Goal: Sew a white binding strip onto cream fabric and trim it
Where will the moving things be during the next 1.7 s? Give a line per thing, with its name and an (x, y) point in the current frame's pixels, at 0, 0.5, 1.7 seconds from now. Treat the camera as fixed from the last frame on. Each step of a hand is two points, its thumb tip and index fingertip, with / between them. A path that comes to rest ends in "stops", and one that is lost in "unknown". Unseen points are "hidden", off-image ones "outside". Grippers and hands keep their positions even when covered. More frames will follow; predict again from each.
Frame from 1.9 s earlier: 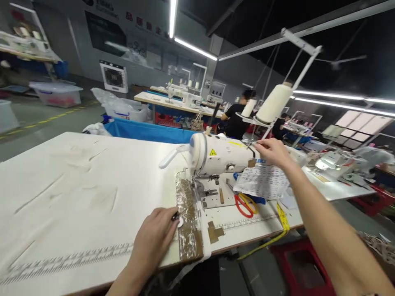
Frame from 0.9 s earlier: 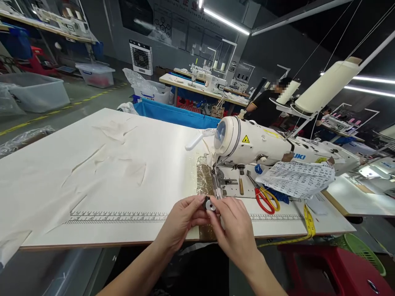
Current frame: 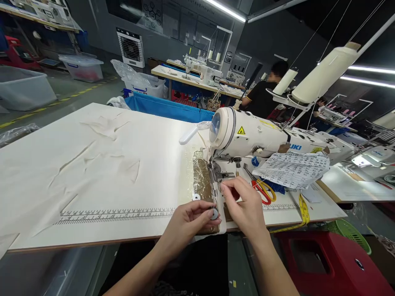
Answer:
dark metal bobbin case: (214, 214) (205, 215) (194, 216)
silver bobbin with white thread: (214, 215) (206, 215) hidden
left hand: (217, 210)/(216, 208) (210, 212)/(208, 212) (196, 217)/(198, 213)
right hand: (225, 184)/(222, 193) (234, 200)/(233, 208) (261, 200)/(262, 196)

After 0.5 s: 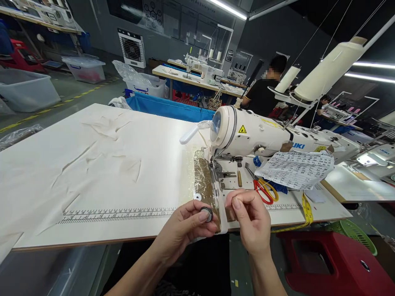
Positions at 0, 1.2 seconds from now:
dark metal bobbin case: (206, 215) (196, 216)
left hand: (211, 212)/(209, 212) (197, 217)/(199, 213)
right hand: (236, 200)/(235, 208) (263, 201)/(264, 197)

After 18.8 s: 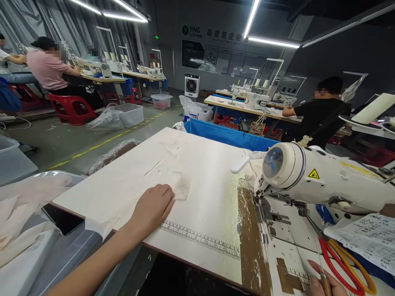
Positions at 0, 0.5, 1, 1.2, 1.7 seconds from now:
wooden-handled awl: hidden hidden (243, 284) outside outside
cream fabric piece: (176, 187) (199, 249) (211, 259) (216, 266) (239, 286)
left hand: (173, 198)/(172, 199) (215, 292)/(218, 295) outside (200, 238)/(207, 229) (225, 260)/(214, 270)

